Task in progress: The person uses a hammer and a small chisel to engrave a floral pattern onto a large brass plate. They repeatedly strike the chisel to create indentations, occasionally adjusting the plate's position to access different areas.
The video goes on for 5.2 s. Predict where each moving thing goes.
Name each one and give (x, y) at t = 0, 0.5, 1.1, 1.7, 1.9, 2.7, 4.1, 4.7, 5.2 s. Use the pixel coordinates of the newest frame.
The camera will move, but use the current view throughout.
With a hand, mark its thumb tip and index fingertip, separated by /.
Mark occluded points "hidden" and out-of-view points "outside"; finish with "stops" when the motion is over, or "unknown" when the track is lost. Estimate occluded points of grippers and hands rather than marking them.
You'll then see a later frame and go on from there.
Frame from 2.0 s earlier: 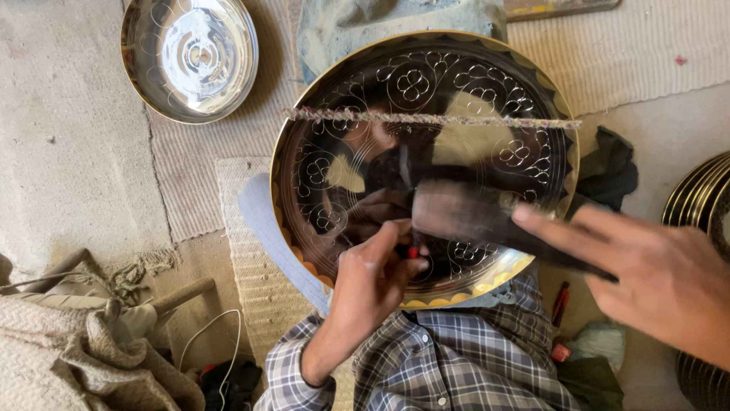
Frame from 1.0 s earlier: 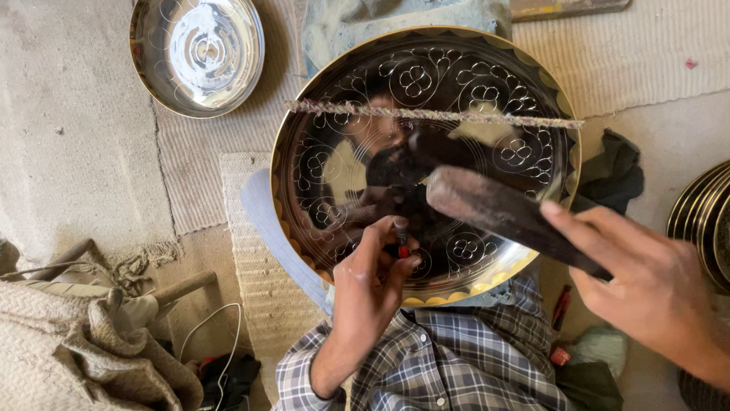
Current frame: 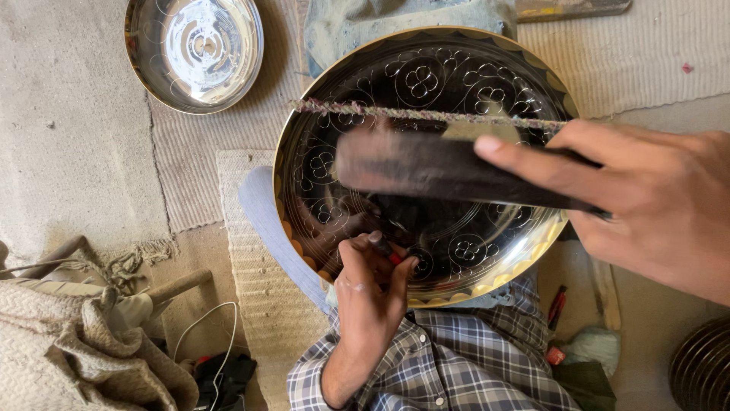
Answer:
dark wooden mallet: (468, 174) (492, 215) (533, 264) (616, 315) (615, 288) (582, 343) (648, 338) (553, 275) (571, 186)
small chisel with red band: (389, 252) (403, 250) (451, 263) (466, 258) (471, 269) (465, 295) (474, 277) (426, 230) (411, 234)
left hand: (410, 255)/(378, 244) (418, 259)/(396, 231) (436, 273)/(472, 254) (444, 275)/(481, 244) (446, 281)/(497, 256) (437, 295)/(486, 293) (443, 284)/(496, 268) (426, 247)/(431, 219) (426, 252)/(406, 218)
right hand: (559, 199)/(474, 152) (608, 229)/(495, 203) (580, 312)/(572, 238) (522, 288)/(577, 254) (540, 296)/(558, 289) (545, 325)/(568, 322) (580, 322)/(607, 318) (542, 306)/(579, 270) (566, 243)/(596, 175)

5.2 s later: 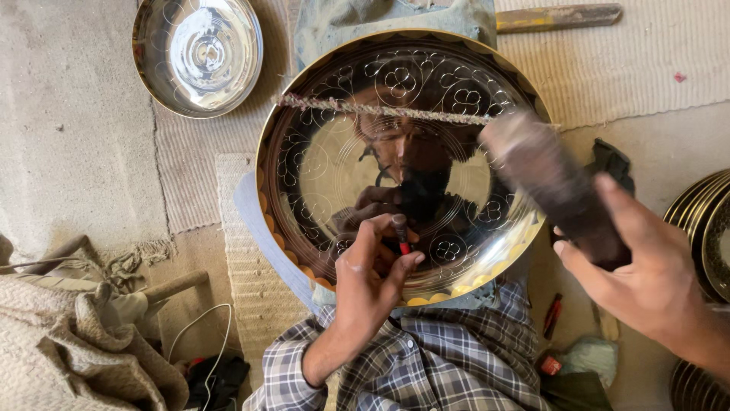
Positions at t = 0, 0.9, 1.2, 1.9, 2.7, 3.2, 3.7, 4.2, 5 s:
dark wooden mallet: (559, 191) (549, 260) (595, 263) (563, 186) (570, 256) (546, 311) (652, 324) (584, 293) (534, 242)
small chisel with red band: (403, 237) (451, 258) (456, 261) (402, 238) (468, 262) (470, 293) (476, 282) (470, 276) (405, 237)
left hand: (417, 255)/(398, 221) (447, 282)/(465, 238) (442, 280)/(469, 240) (423, 250)/(400, 225) (447, 272)/(488, 243) (448, 296)/(494, 282) (454, 290)/(500, 271) (452, 288)/(494, 264) (419, 254)/(404, 226)
right hand: (556, 249)/(582, 179) (571, 310)/(579, 243) (567, 307)/(590, 257) (567, 248)/(601, 176) (573, 310)/(593, 241) (549, 332)/(573, 306) (571, 322)/(626, 303) (561, 324)/(605, 288) (580, 284)/(569, 231)

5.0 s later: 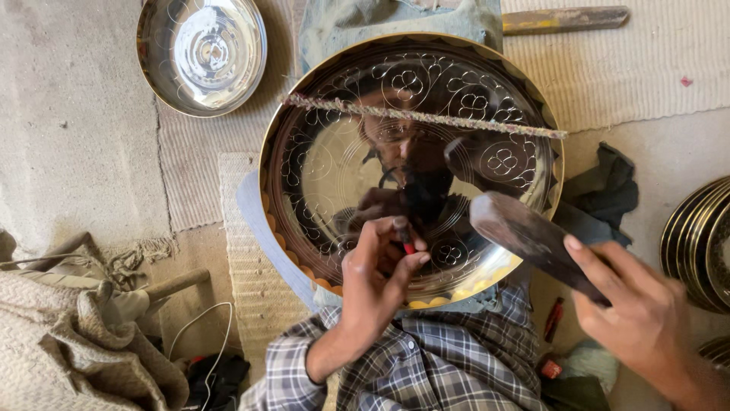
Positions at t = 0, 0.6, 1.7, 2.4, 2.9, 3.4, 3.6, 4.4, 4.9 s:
large engraved brass plate: (412, 170) (412, 170) (402, 185) (380, 165) (389, 152) (392, 154) (393, 155) (410, 158) (410, 158)
dark wooden mallet: (536, 245) (493, 212) hidden hidden hidden hidden hidden (555, 253) hidden
small chisel with red band: (406, 239) (389, 241) hidden hidden hidden hidden hidden hidden (294, 57)
braided cord: (425, 116) (425, 116) (425, 116) (425, 116) (425, 116) (425, 116) (425, 116) (425, 116) (421, 64)
left hand: (420, 256)/(406, 227) (402, 247)/(378, 225) (311, 248)/(295, 234) (289, 232)/(264, 218) (285, 221)/(281, 208) (306, 221)/(292, 207) (313, 222)/(295, 200) (261, 94)/(260, 83) (320, 63)/(318, 50)
right hand: (582, 288)/(572, 234) (584, 234)/(516, 194) (509, 228)/(533, 197) (521, 220)/(536, 183) (523, 218)/(535, 181) (525, 230)/(543, 193) (518, 227)/(536, 193) (552, 254)/(538, 225) (582, 149)/(594, 107)

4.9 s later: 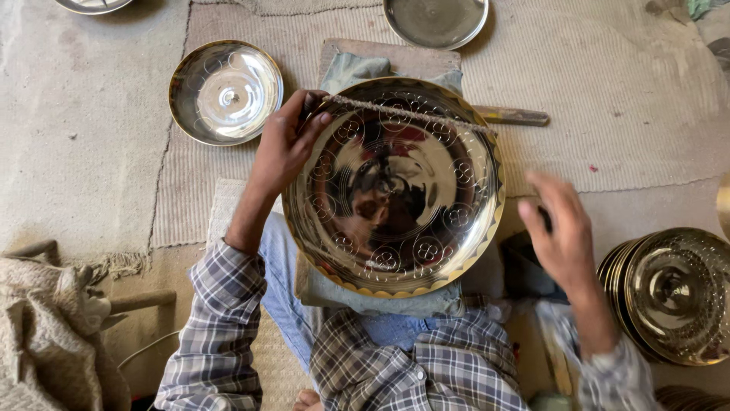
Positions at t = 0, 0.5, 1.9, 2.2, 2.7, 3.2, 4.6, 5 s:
dark wooden mallet: hidden hidden hidden hidden (510, 315) (507, 315) (585, 279) (593, 279)
small chisel with red band: (308, 108) hidden (265, 136) (304, 206) (380, 217) (388, 216) (415, 227) (429, 237)
braided cord: (408, 113) (403, 120) (407, 139) stops
left hand: (327, 115)/(327, 107) (325, 113)/(318, 94) (290, 140)/(274, 124) (306, 216)/(316, 194) (391, 236)/(384, 198) (398, 237)/(391, 202) (420, 249)/(421, 208) (413, 251)/(437, 219)
right hand: (523, 205)/(529, 175) (481, 136)/(490, 126) (377, 372)/(361, 314) (435, 360)/(427, 342) (528, 306)/(525, 290) (508, 314)/(505, 282) (556, 300)/(539, 284) (529, 314)/(551, 273)

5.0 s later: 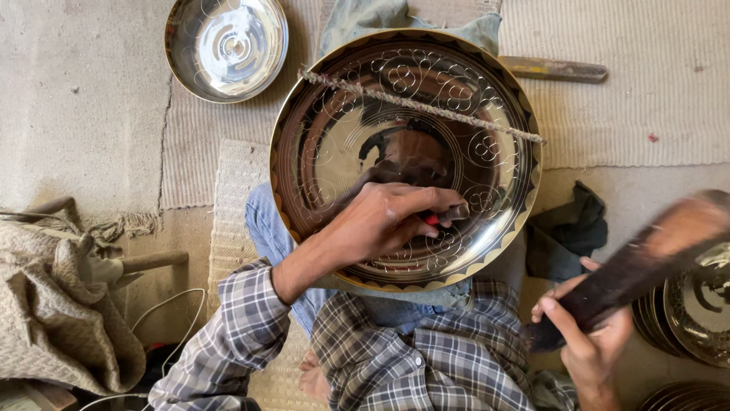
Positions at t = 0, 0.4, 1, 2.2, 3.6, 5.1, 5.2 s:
dark wooden mallet: (633, 269) (649, 285) (555, 219) (586, 255) (629, 269) (572, 242) (518, 268)
small chisel with red band: (445, 216) (447, 216) (446, 218) (458, 235) (444, 227) (444, 235) (443, 247)
left hand: (426, 229)/(456, 197) (429, 230)/(463, 200) (421, 229)/(458, 201) (432, 241)/(475, 222) (427, 238)/(460, 212) (414, 246)/(452, 219) (408, 247)/(462, 230)
right hand: (551, 299)/(582, 257) (576, 294)/(615, 279) (552, 274)/(582, 224) (539, 298)/(562, 268) (556, 285)/(649, 272) (543, 291)/(565, 240) (532, 302)/(566, 258)

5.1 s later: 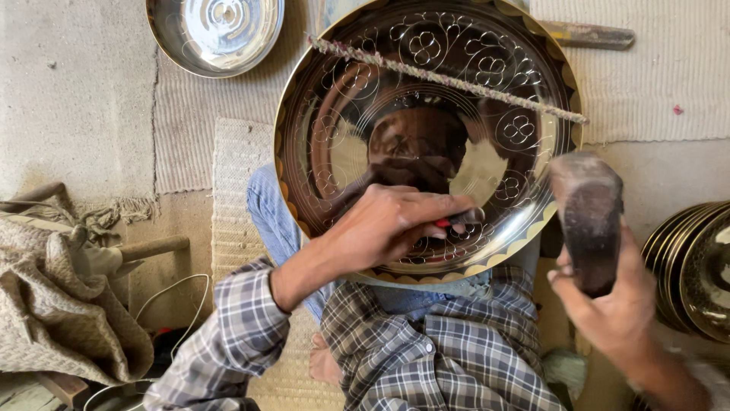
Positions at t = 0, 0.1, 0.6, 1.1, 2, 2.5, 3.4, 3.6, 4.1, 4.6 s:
dark wooden mallet: (590, 223) (530, 249) (596, 293) (623, 247) (497, 185) (516, 211) (584, 307) (517, 282) (562, 328) (535, 269)
small chisel with red band: (457, 218) (455, 230) (463, 253) (451, 218) (399, 200) (422, 208) (456, 263) (454, 264) (453, 275) (408, 207)
left hand: (425, 229)/(466, 202) (418, 230)/(477, 212) (441, 253)/(494, 248) (432, 227)/(469, 203) (402, 215)/(403, 179) (416, 222)/(428, 182) (425, 267)/(483, 262) (439, 268)/(484, 273) (433, 272)/(477, 280) (412, 219)/(420, 187)
right hand: (555, 272)/(582, 220) (543, 282)/(582, 238) (523, 293)/(553, 285) (557, 278)/(635, 256) (574, 226)/(530, 166) (570, 249)/(558, 181) (523, 295)/(595, 305) (517, 294)/(544, 284) (520, 298)/(537, 300) (530, 287)/(565, 277)

